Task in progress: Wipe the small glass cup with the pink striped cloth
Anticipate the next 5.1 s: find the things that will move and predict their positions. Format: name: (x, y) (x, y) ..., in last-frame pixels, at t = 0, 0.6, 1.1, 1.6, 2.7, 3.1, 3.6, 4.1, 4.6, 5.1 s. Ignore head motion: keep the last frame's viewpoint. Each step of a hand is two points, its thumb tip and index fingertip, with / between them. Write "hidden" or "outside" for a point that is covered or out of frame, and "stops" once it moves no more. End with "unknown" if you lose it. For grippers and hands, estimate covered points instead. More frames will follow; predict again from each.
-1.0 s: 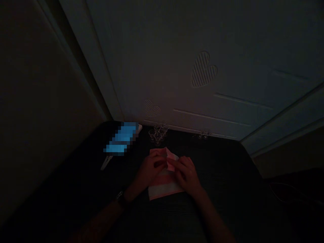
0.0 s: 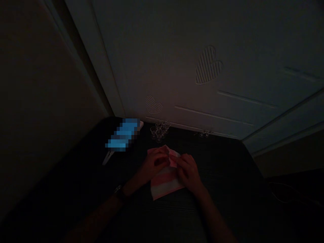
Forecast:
right hand: (180, 166)/(171, 156) (179, 167)/(170, 157) (181, 166)/(172, 156) (177, 169)/(170, 161) (174, 166)/(172, 158) (177, 164)/(174, 159) (176, 164)/(176, 163) (177, 164)/(175, 157) (174, 167)/(172, 158) (175, 164)/(172, 158)

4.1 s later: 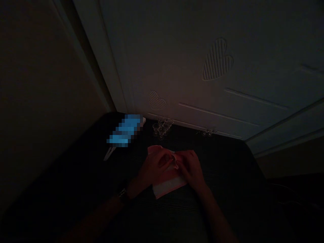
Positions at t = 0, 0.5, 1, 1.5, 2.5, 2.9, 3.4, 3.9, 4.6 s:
left hand: (173, 160)/(174, 159) (172, 160)/(174, 159) (169, 159)/(173, 159) (168, 158)/(172, 156) (166, 158)/(169, 158) (167, 158)/(169, 159) (169, 160)/(170, 159) (168, 157)/(170, 157) (171, 160)/(172, 160)
right hand: (179, 162)/(177, 155) (176, 164)/(174, 156) (176, 162)/(174, 156) (184, 156)/(182, 156) (179, 160)/(179, 155) (182, 159)/(178, 155) (183, 159)/(178, 155) (186, 158)/(183, 152) (185, 160)/(181, 152)

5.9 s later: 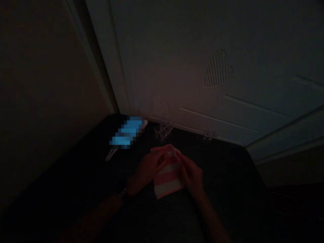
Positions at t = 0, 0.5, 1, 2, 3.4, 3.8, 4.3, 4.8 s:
pink and white striped cloth: (170, 172) (170, 171) (170, 171) (170, 172) (171, 172) (171, 172) (171, 172) (170, 179)
small clear glass cup: (170, 155) (172, 156) (171, 152) (172, 159) (176, 163) (173, 164) (181, 158) (182, 168)
left hand: (167, 159)/(168, 156) (169, 162)/(170, 162) (168, 159)/(168, 159) (168, 161)/(170, 160) (170, 163)/(173, 162) (171, 162)/(175, 157) (167, 159)/(170, 150) (164, 161)/(168, 152)
right hand: (182, 166)/(178, 155) (181, 165)/(177, 152) (181, 166)/(179, 153) (181, 166)/(178, 152) (188, 161)/(185, 153) (174, 168)/(173, 160) (178, 162)/(179, 158) (178, 171)/(181, 160)

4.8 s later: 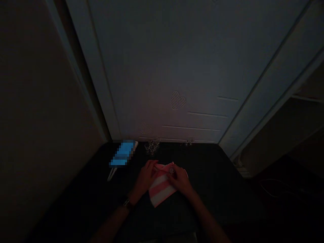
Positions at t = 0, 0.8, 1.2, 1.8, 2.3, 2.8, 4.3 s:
left hand: (157, 170)/(159, 162) (154, 174)/(157, 167) (151, 173)/(153, 166) (152, 171)/(156, 167) stops
right hand: (169, 174)/(170, 165) (169, 177)/(168, 172) (170, 178)/(170, 173) (169, 174)/(170, 168) (169, 174)/(170, 170) unknown

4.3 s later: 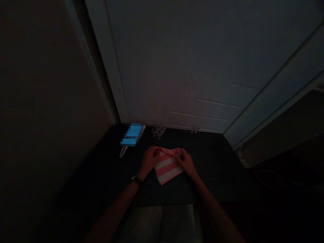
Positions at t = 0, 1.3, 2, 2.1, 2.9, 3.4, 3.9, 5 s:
pink and white striped cloth: (168, 164) (167, 165) (167, 167) (168, 166) (169, 165) (169, 171) (170, 170) (171, 176)
small clear glass cup: (179, 154) (178, 154) (179, 156) (179, 155) (177, 156) (173, 167) (174, 164) (175, 172)
left hand: (159, 152)/(162, 150) (159, 156)/(162, 153) (159, 157)/(163, 155) (159, 157)/(163, 155) (163, 161)/(166, 155) (167, 175)/(168, 161) (167, 176)/(168, 162) (166, 188)/(165, 180)
right hand: (176, 155)/(176, 153) (174, 156)/(175, 154) (175, 158)/(176, 158) (175, 157)/(176, 157) (174, 160)/(175, 155) (171, 170)/(171, 165) (172, 170)/(172, 166) (174, 175)/(173, 170)

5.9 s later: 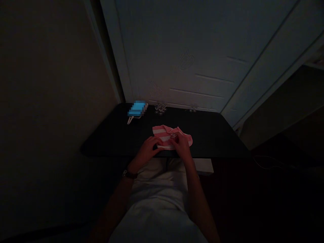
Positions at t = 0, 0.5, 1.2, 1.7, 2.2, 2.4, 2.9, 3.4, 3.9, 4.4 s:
small clear glass cup: (173, 136) (171, 137) (182, 135) (169, 139) (187, 131) (171, 133) (173, 135) (173, 139) (168, 140) (173, 141)
left hand: (164, 148)/(164, 146) (159, 146)/(162, 143) (158, 147)/(161, 144) (154, 141)/(157, 142) (160, 143)/(164, 139) (160, 142)/(164, 139) (159, 143)/(163, 137) (159, 142)/(160, 131) (161, 142)/(164, 139) (160, 142)/(164, 138)
right hand: (172, 140)/(172, 139) (169, 140)/(169, 137) (179, 139)/(178, 136) (167, 143)/(167, 139) (185, 135)/(184, 132) (171, 135)/(170, 133) (172, 137)/(173, 134) (173, 141)/(175, 139) (170, 142)/(170, 141) (174, 143)/(176, 144)

